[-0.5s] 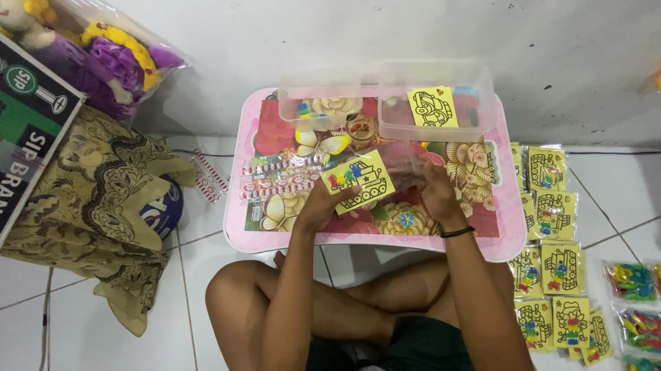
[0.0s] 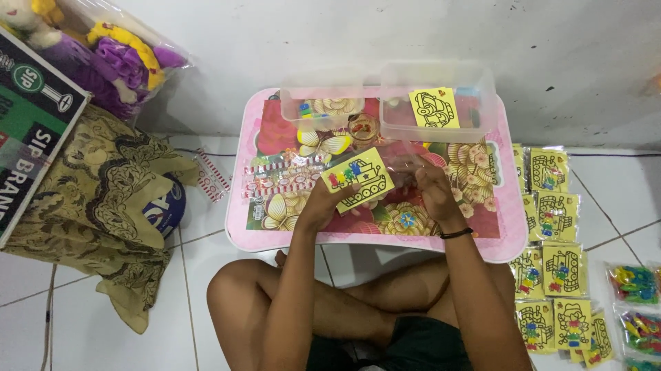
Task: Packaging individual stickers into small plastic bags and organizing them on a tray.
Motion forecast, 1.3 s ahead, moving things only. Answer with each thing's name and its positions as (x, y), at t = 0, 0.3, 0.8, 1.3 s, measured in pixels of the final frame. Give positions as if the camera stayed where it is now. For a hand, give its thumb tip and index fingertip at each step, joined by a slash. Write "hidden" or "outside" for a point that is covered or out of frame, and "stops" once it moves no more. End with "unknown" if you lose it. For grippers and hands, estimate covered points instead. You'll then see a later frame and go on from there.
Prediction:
right hand: (421, 171)/(395, 180) (411, 174)/(399, 191) (403, 181)/(389, 173) (393, 195)/(382, 181)

